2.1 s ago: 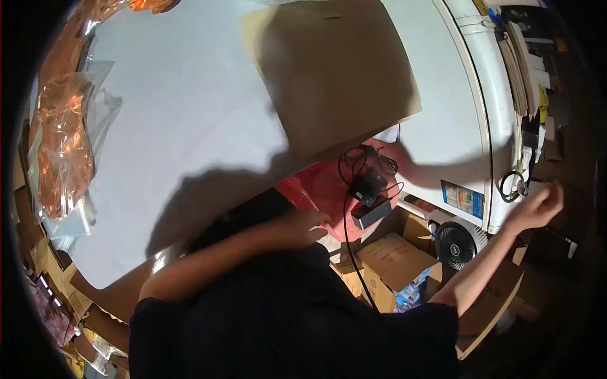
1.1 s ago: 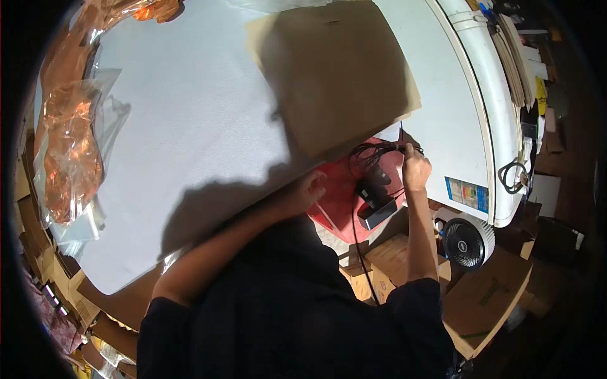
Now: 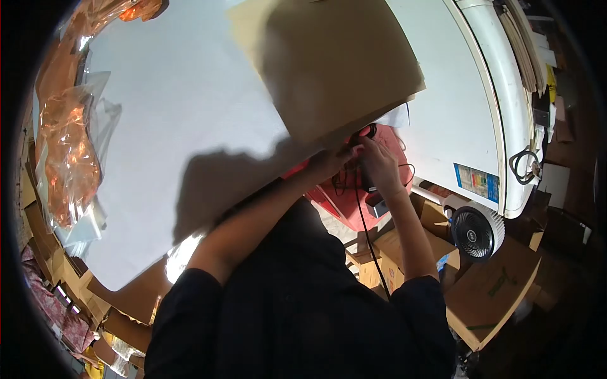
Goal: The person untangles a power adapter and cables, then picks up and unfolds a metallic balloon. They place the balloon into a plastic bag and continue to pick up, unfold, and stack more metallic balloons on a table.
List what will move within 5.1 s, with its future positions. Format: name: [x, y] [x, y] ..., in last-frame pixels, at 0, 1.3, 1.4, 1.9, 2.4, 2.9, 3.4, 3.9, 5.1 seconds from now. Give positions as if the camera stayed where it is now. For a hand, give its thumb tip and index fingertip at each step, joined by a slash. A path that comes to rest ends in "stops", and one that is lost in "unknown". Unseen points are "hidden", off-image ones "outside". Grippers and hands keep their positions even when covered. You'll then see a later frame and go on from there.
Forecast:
black power adapter with bundled cables: [360, 175] [352, 179] [355, 180] [371, 185] [372, 189] [376, 188] [371, 192] [366, 189] [390, 189]
left hand: [356, 153]/[356, 143] [332, 149]/[333, 159] [331, 147]/[334, 160] [347, 156]/[351, 168] [368, 171]/[368, 186] [359, 173]/[365, 187] [356, 200]/[344, 209] [373, 162]/[377, 165] [365, 184]/[374, 161]
right hand: [365, 155]/[363, 139] [367, 166]/[373, 153] [377, 183]/[384, 175] [357, 203]/[348, 194] [365, 188]/[351, 175] [374, 184]/[366, 172] [376, 188]/[367, 176] [351, 184]/[340, 175] [414, 186]/[410, 176]

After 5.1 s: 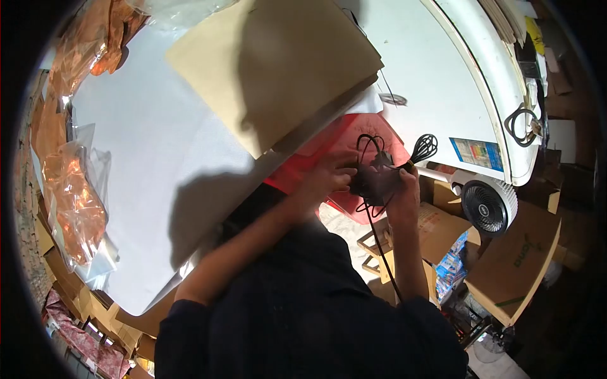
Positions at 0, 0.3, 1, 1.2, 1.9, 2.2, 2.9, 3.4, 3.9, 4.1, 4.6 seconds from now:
black power adapter with bundled cables: [377, 179] [378, 174] [381, 178] [380, 177] [381, 177] [383, 172] [389, 164] [374, 154] [376, 156] [377, 158] [381, 161]
left hand: [348, 179]/[355, 153] [382, 202]/[390, 175] [320, 179]/[330, 188] [301, 163]/[312, 175] [313, 161]/[314, 158] [310, 208]/[307, 207] [324, 206]/[317, 208] [292, 163]/[291, 178] [298, 161]/[297, 167] stops
right hand: [404, 171]/[399, 161] [405, 174]/[398, 161] [434, 161]/[425, 156] [426, 159]/[421, 159] [430, 166]/[423, 155] [433, 162]/[427, 157] [424, 138]/[429, 144] [379, 119]/[388, 115] [381, 112]/[386, 107] [379, 115]/[384, 111] [380, 116]/[393, 115]

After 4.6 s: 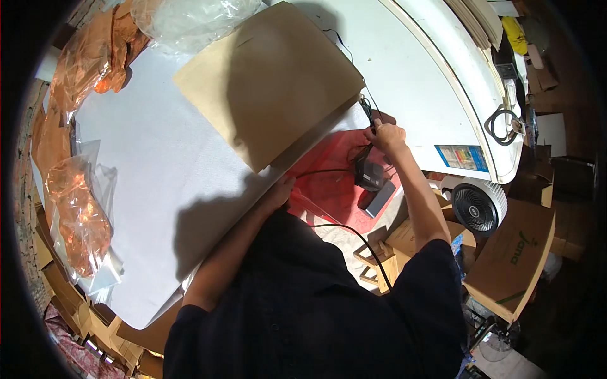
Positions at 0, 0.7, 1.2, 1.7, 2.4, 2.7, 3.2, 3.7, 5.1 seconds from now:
black power adapter with bundled cables: [370, 172] [370, 178] [375, 176] [360, 176] [352, 179] [352, 179] [357, 180] [365, 182] [355, 200]
left hand: [294, 177]/[293, 186] [286, 175]/[284, 180] [293, 174]/[294, 176] [287, 173]/[284, 154] [337, 191]/[349, 168] [341, 176]/[355, 164] [342, 176]/[353, 165] [350, 178]/[360, 168] [334, 196]/[350, 187]
right hand: [367, 130]/[380, 128] [372, 164]/[381, 138] [374, 189]/[389, 165] [358, 190]/[372, 166] [347, 192]/[361, 170] [348, 191]/[355, 168] [367, 141]/[363, 134] [379, 140]/[381, 142] [374, 154]/[373, 157]

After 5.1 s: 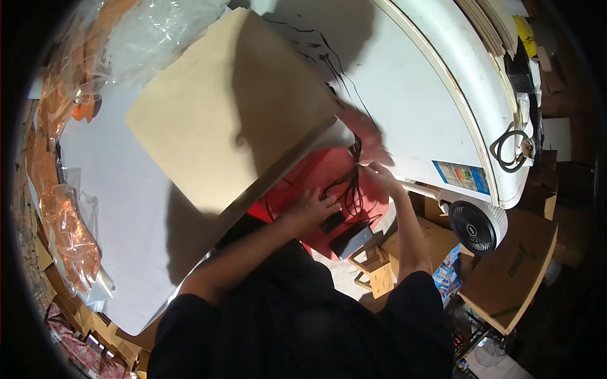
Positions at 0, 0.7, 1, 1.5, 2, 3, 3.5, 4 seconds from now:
black power adapter with bundled cables: [342, 216] [339, 210] [340, 215] [340, 214] [353, 204] [357, 203] [360, 193] [363, 192]
left hand: [318, 214]/[337, 204] [320, 207]/[336, 196] [318, 214]/[334, 204] [319, 217]/[337, 203] [331, 202]/[350, 189] [318, 210]/[327, 193] [303, 221]/[308, 207] [303, 241]/[316, 229]
right hand: [366, 166]/[365, 168] [363, 159]/[375, 166] [347, 173]/[349, 171] [354, 159]/[348, 144] [369, 146]/[366, 132] [360, 222]/[386, 222] [373, 211]/[391, 214] [373, 215]/[393, 209]

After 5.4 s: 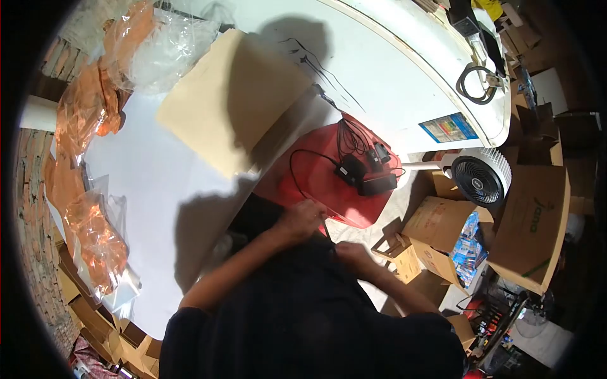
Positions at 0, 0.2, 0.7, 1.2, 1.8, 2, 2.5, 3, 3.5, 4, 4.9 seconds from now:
black power adapter with bundled cables: [362, 168] [364, 172] [384, 177] [372, 173] [361, 165] [362, 163] [359, 164] [358, 163] [356, 159] [351, 164] [324, 179]
left hand: [322, 218]/[324, 213] [318, 219]/[322, 211] [337, 238]/[345, 229] [303, 249]/[313, 233] [222, 288]/[220, 274] [203, 287]/[203, 273] [207, 281]/[207, 266] [214, 276]/[212, 263] outside unknown
right hand: [333, 261]/[333, 256] [314, 286]/[302, 271] [478, 76]/[471, 32] [404, 22]/[385, 27] [346, 185]/[352, 157] [348, 175]/[354, 149] [346, 176]/[347, 151] [351, 176]/[345, 159] [348, 177]/[346, 157] [354, 204]/[344, 181] [323, 213]/[324, 204]

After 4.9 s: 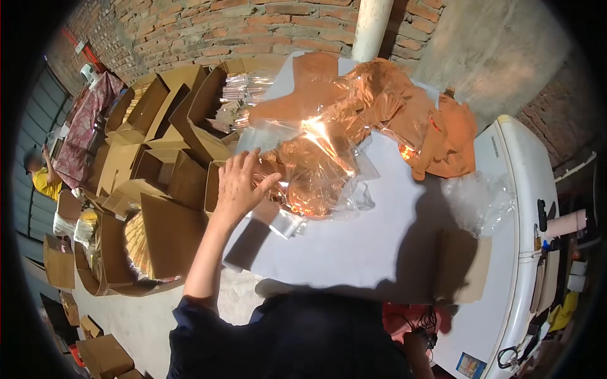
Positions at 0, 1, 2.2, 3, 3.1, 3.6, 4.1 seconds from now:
copper foil balloon in clear plastic bag: [305, 177] [327, 164] [369, 203] [381, 247] [379, 250] [378, 248] [371, 241]
left hand: [278, 178]/[256, 150] [282, 125]/[282, 131] [325, 150]/[334, 143] [345, 192]/[355, 196] [342, 194]/[352, 199] [361, 207]/[364, 212] [345, 182]/[350, 194]
right hand: [400, 343]/[406, 339] [392, 136]/[389, 146] [430, 196]/[434, 185] [427, 209]/[419, 183] [393, 216]/[384, 191] [404, 231]/[416, 228] [405, 213]/[404, 211]

